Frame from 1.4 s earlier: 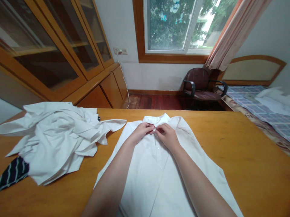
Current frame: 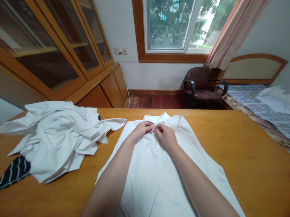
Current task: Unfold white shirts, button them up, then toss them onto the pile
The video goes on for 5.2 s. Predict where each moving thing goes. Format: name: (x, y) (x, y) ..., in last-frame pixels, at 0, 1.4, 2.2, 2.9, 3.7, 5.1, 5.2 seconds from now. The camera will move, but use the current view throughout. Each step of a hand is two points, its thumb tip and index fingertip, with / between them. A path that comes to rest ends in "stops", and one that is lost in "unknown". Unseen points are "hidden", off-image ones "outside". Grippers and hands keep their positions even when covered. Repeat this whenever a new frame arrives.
left hand: (156, 127)/(155, 127) (155, 128)/(154, 127) (156, 128)/(154, 126) (156, 127)/(156, 124) (154, 126)/(156, 127) (152, 141)/(153, 141) (153, 142)/(154, 142)
right hand: (155, 130)/(155, 129) (156, 129)/(156, 131) (158, 127)/(158, 127) (161, 127)/(160, 125) (163, 126)/(162, 119) (157, 142)/(156, 142) (157, 142)/(156, 142)

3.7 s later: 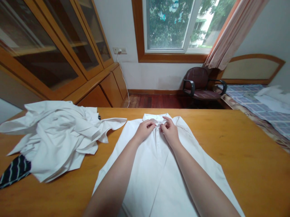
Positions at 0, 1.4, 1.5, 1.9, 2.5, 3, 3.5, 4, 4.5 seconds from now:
white button-up shirt: (158, 172) (156, 170) (156, 169) (155, 168) (155, 167) stops
left hand: (154, 125)/(156, 127) (153, 140)/(154, 140) (153, 141)/(154, 141) stops
right hand: (163, 126)/(162, 118) (158, 141)/(156, 141) stops

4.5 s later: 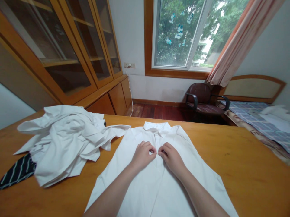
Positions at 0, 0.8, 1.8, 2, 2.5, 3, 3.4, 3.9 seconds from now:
right hand: (160, 153)/(160, 155) (161, 152)/(161, 154) (162, 154)/(160, 156) (161, 154)/(159, 156) (161, 155)/(159, 157) (161, 156)/(159, 157) (158, 159)/(163, 160) (163, 158)/(165, 164)

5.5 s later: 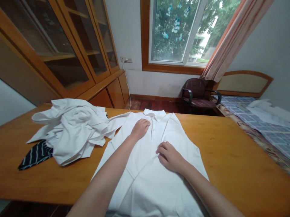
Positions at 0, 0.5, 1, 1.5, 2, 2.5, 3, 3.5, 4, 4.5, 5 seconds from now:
white button-up shirt: (151, 159) (152, 158) (153, 158) (155, 158) (159, 158) stops
left hand: (147, 126)/(152, 126) (152, 164)/(158, 157) (155, 157)/(156, 158) (136, 143)/(138, 146) (94, 133)/(95, 132) (154, 149)/(156, 150) stops
right hand: (162, 157)/(157, 156) (185, 148)/(184, 149) (216, 144)/(215, 138) (178, 151)/(173, 146) (180, 146)/(175, 142) (160, 151)/(159, 148) (159, 149)/(159, 150) stops

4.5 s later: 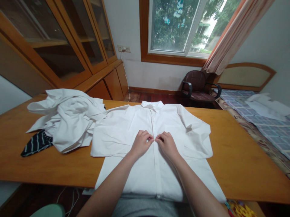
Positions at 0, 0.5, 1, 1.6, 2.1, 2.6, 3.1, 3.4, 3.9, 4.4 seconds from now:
left hand: (153, 140)/(153, 141) (153, 139)/(153, 141) (154, 140)/(154, 141) (153, 138)/(154, 139) (153, 140)/(154, 140) (154, 141)/(155, 139) (154, 141)/(154, 140) (153, 141)/(152, 141) (152, 141)/(154, 140) (141, 150)/(146, 143)
right hand: (157, 139)/(156, 141) (157, 140)/(157, 142) (157, 140)/(158, 142) (157, 139)/(156, 141) (158, 140)/(157, 142) (158, 138)/(158, 145) (160, 136)/(162, 143) (160, 136)/(162, 141) (162, 142)/(159, 140) (169, 152)/(165, 144)

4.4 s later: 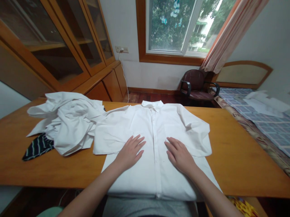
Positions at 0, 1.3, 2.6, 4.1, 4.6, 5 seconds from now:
white button-up shirt: (155, 146) (152, 137) stops
left hand: (142, 151)/(146, 143) (150, 140)/(151, 140) stops
right hand: (170, 152)/(165, 143) (165, 133)/(162, 130) (165, 133)/(165, 135) (154, 140)/(153, 140) stops

